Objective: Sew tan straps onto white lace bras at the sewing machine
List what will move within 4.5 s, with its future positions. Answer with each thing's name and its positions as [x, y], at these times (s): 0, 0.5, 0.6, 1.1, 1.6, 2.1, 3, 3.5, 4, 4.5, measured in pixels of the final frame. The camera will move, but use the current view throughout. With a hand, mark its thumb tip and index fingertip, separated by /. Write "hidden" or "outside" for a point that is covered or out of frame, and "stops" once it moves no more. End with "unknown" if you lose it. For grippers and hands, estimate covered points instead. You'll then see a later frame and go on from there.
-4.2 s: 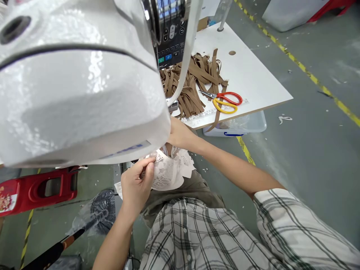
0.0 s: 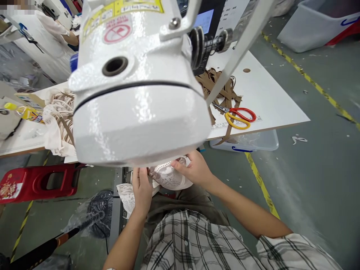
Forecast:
white lace bra piece: [170, 175] [195, 194] [204, 201] [210, 209] [197, 208] [198, 221] [172, 181] [201, 180] stops
white lace bra piece: [126, 198] [126, 198] [126, 198] [126, 198] [126, 198] [126, 198] [133, 202] [153, 221] [224, 212] [189, 210]
tan strap: hidden hidden hidden [177, 199] [173, 212] hidden hidden hidden hidden hidden
left hand: [142, 165]/[150, 167] [154, 180]/[160, 178] [162, 184]/[168, 183] [169, 202]/[167, 216] [165, 234]/[164, 244] [197, 230]/[184, 192] [143, 193]/[141, 192] [153, 205]/[152, 208] [192, 183]/[194, 186] [183, 189]/[179, 176]
right hand: [171, 162]/[175, 155] [178, 169]/[179, 162] [186, 176]/[182, 173] [200, 187]/[200, 191] [190, 193]/[193, 197] [198, 191]/[190, 175] [180, 190]/[171, 175] [157, 234]/[162, 224] [208, 114]/[206, 109] unknown

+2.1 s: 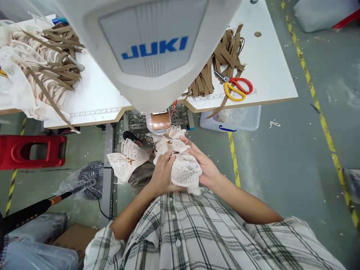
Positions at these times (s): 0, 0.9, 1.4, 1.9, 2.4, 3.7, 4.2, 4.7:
white lace bra piece: [185, 170] [164, 146] [185, 144] stops
white lace bra piece: [127, 160] [123, 165] [143, 173] [210, 157] [178, 159] [180, 159] [197, 174] [180, 143]
tan strap: hidden hidden hidden hidden hidden [243, 66] [207, 126] [186, 114]
left hand: [181, 182]/[173, 154] [133, 158]/[131, 158] [143, 163]/[142, 166] [183, 141]/[184, 146] [173, 147]/[171, 137] [165, 143]/[167, 136] [194, 159]/[196, 171] [175, 138]/[182, 131]
right hand: [188, 147]/[181, 137] [168, 156]/[161, 143] [146, 184]/[150, 179] [210, 71]/[207, 66] unknown

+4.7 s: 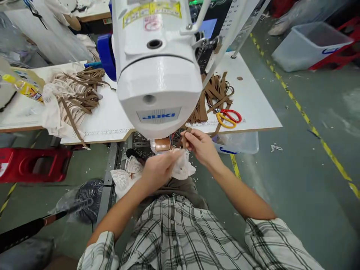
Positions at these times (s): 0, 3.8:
white lace bra piece: [178, 165] [159, 159]
left hand: [176, 160]/[182, 154] [153, 148]/[154, 143]
right hand: [184, 135]/[180, 139] [166, 124]/[163, 123]

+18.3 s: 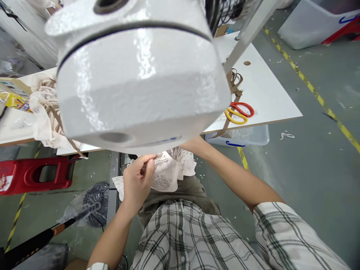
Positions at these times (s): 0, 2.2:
white lace bra piece: [165, 173] [173, 166]
left hand: [150, 161]/[155, 157] [172, 165]/[169, 149]

